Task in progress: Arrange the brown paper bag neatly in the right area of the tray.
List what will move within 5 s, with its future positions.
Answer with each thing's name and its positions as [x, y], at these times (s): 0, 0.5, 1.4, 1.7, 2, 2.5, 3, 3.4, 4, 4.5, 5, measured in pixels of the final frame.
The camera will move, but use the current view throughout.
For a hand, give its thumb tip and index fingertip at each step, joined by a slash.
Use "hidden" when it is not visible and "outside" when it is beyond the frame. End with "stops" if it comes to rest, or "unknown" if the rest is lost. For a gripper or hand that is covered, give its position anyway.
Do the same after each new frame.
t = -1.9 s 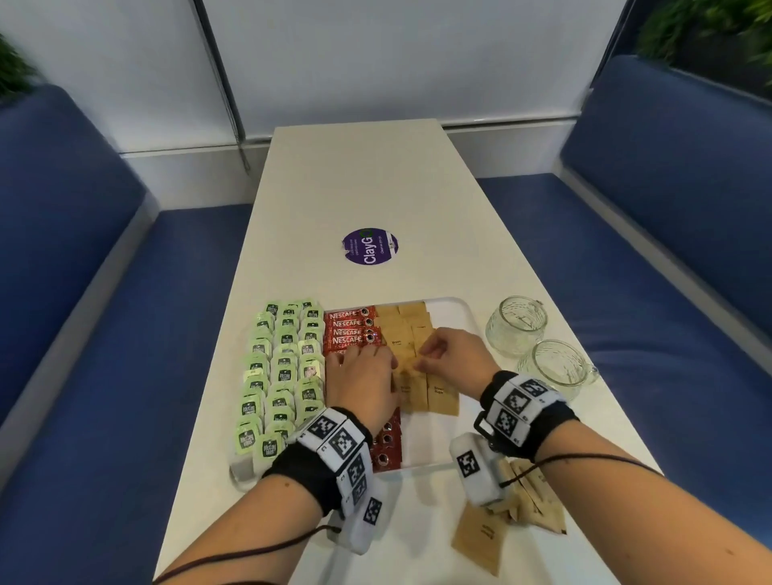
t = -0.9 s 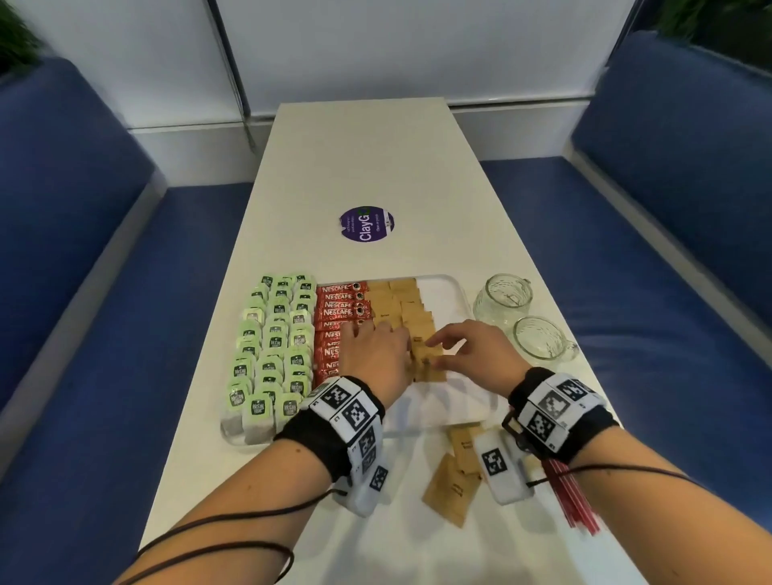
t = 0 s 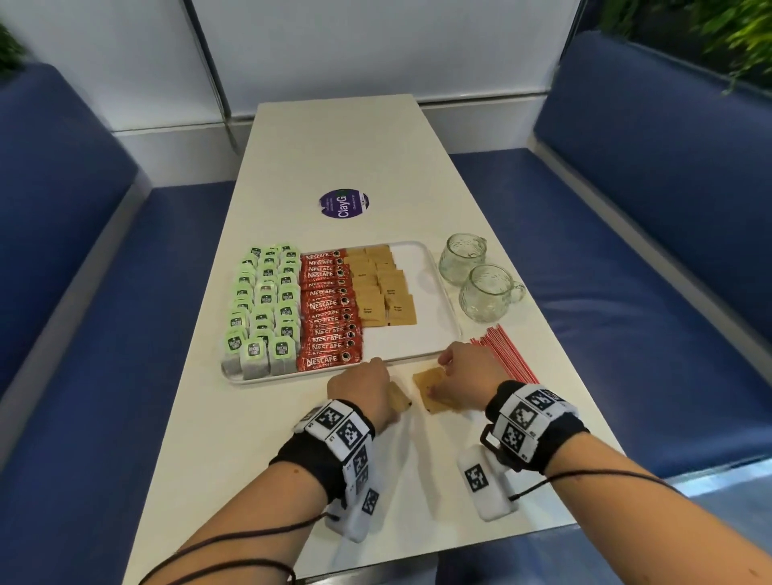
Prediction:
brown paper packet: [397, 399] [359, 374] [309, 295] [314, 290] [328, 292] [366, 270] [412, 320] [403, 317] stops
brown paper packet: [432, 388] [423, 392] [376, 320] stops
brown paper packet: [467, 378] [467, 378] [467, 378] [467, 378] [467, 378] [467, 378] [467, 378] [467, 378] [467, 378] [461, 379] [456, 366]
brown paper packet: [465, 397] [465, 397] [465, 397] [465, 397] [465, 397] [465, 397] [465, 397] [465, 397] [465, 397] [470, 406] [439, 406]
left hand: [394, 408]/[379, 378] [363, 387]/[363, 380] [302, 283]/[313, 288] [303, 278]/[314, 280] [322, 287]/[327, 289] [369, 278]/[362, 284] [375, 320]/[375, 303] [372, 319]/[365, 304] [424, 355]/[422, 344] [471, 416]/[445, 365] [437, 418]/[420, 396]
right hand: [428, 392]/[442, 363] [423, 397]/[430, 377] [380, 320]/[392, 303] [377, 318]/[388, 301] [374, 303]/[390, 294] [381, 263]/[381, 261] [412, 303]/[410, 305] [405, 301]/[408, 300] [456, 358]/[457, 341] [460, 398]/[463, 367] [458, 376]/[462, 365]

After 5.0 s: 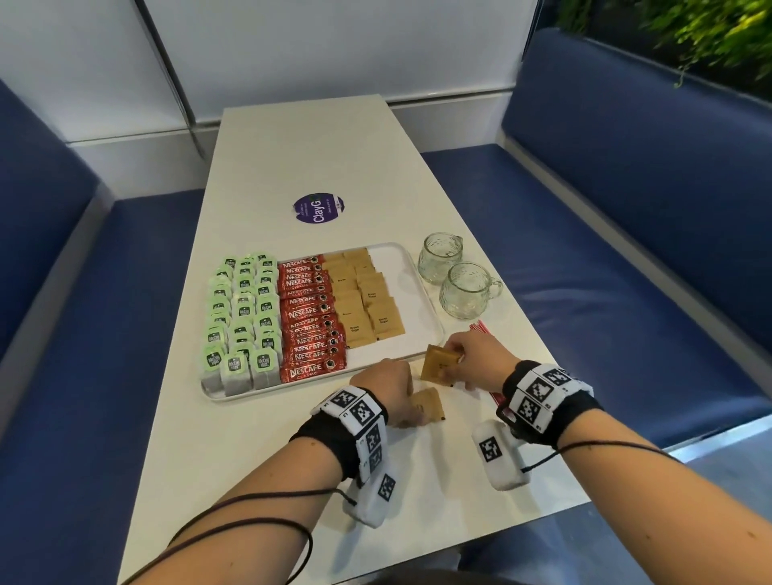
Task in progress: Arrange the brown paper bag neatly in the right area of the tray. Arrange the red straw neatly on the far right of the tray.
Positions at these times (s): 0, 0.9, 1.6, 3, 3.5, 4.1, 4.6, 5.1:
brown paper packet: [440, 365] [370, 337] [359, 344] stops
brown paper packet: [426, 406] [304, 325] [324, 314] [378, 322] [373, 341] stops
bunch of red straws: [485, 338] [485, 338] [485, 338] [485, 338] [488, 359] [410, 420] [363, 420] [342, 409]
left hand: [425, 419]/[407, 398] [299, 325]/[305, 322] [316, 312]/[321, 305] [353, 339]/[360, 324] [402, 365]/[398, 358] [445, 418]/[411, 404] [362, 419]/[380, 381] [348, 395]/[354, 391]
right hand: [443, 375]/[446, 364] [380, 335]/[387, 332] [371, 306]/[377, 309] [388, 335]/[392, 326] [488, 320]/[486, 328] [440, 402]/[435, 411] [398, 410]/[397, 376] [374, 402]/[376, 397]

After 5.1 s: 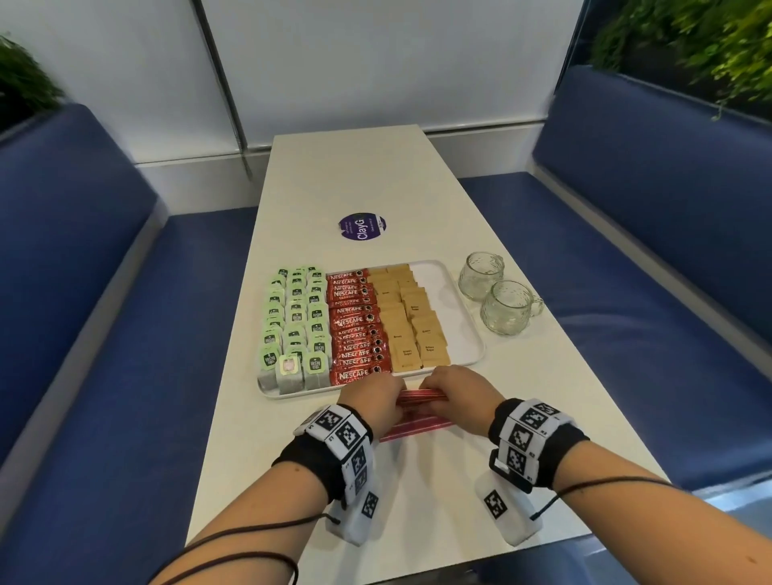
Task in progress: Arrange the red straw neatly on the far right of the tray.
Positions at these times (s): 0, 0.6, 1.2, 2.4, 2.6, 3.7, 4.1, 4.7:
bunch of red straws: [419, 397] [406, 369] [344, 303] [376, 325] [375, 333] [377, 316] [385, 319] [376, 316]
left hand: [396, 400]/[400, 397] [406, 379]/[399, 377] [361, 287]/[368, 300] [408, 322]/[398, 338] [410, 330]/[396, 346] [327, 284]/[365, 304] [407, 334]/[379, 348] [404, 335]/[394, 347]
right hand: [421, 408]/[422, 404] [405, 374]/[403, 370] [369, 372]/[358, 286] [385, 264]/[372, 259] [392, 270]/[371, 272] [413, 283]/[433, 315] [397, 284]/[420, 308] [411, 234]/[382, 250]

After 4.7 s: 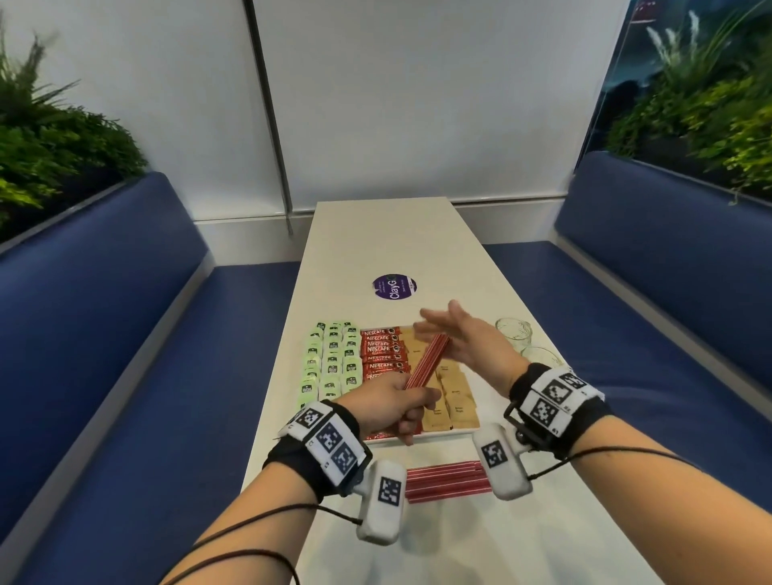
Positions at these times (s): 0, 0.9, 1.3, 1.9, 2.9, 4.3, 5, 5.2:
bunch of red straws: [421, 374] [388, 372] [387, 374] [413, 379] [406, 354] [464, 343] [458, 357] [455, 359]
left hand: [441, 394]/[431, 404] [405, 345]/[415, 357] [404, 349]/[414, 358] [438, 382]/[431, 393] [423, 342]/[435, 350] [452, 374]/[448, 331] [455, 387]/[443, 341] [463, 384]/[444, 341]
right hand: [450, 301]/[421, 313] [388, 425]/[396, 331] [381, 419]/[394, 329] [428, 317]/[407, 326] [404, 367]/[409, 326] [459, 331]/[462, 336] [464, 344]/[470, 343] [463, 361]/[453, 340]

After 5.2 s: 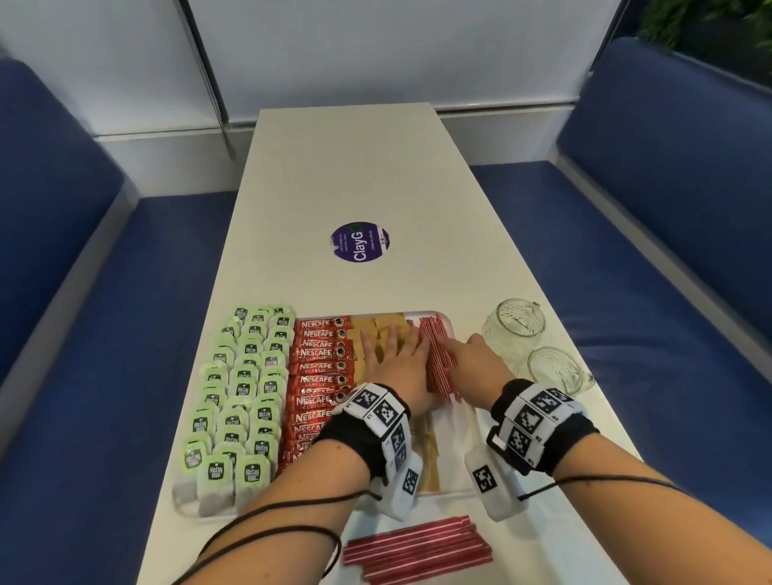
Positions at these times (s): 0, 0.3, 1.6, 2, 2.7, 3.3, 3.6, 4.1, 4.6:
bunch of red straws: [417, 550] [417, 550] [417, 550] [417, 550] [417, 550] [435, 547] [433, 539] [426, 527] [434, 539]
left hand: [448, 396]/[424, 331] [453, 401]/[431, 335] [456, 388]/[430, 322] [451, 383]/[426, 328] [446, 384]/[423, 326] outside/[415, 543] [417, 576]/[408, 512] [405, 575]/[394, 489] outside/[401, 509]
right hand: [449, 363]/[437, 330] [448, 402]/[443, 342] [454, 390]/[452, 335] [454, 381]/[446, 336] [456, 393]/[459, 343] outside/[427, 543] outside/[427, 514] [444, 566]/[431, 483] outside/[435, 519]

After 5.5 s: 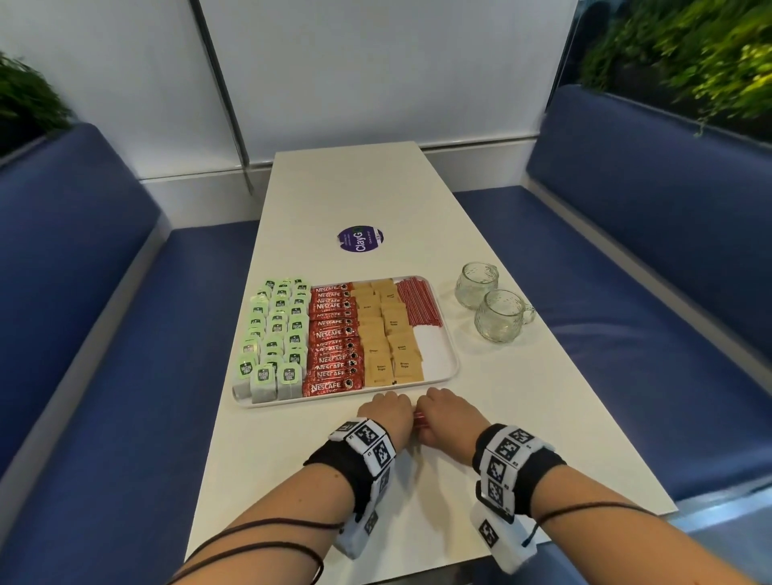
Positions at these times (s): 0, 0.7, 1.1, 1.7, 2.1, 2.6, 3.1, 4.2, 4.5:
bunch of red straws: [420, 419] [394, 336] [335, 289] [370, 288] [373, 293] [374, 293] [369, 301] [346, 314] [349, 315]
left hand: [404, 421]/[399, 402] [400, 352]/[398, 364] [348, 270]/[359, 281] [388, 299]/[375, 317] [392, 305]/[376, 323] [375, 301]/[371, 299] [344, 264]/[366, 289] [369, 301]/[363, 315] [370, 304]/[366, 313]
right hand: [418, 428]/[424, 410] [401, 345]/[386, 299] [343, 346]/[342, 269] [374, 235]/[375, 213] [381, 229]/[366, 242] [381, 264]/[396, 292] [384, 265]/[394, 295] [353, 359]/[365, 259] [347, 367]/[358, 263]

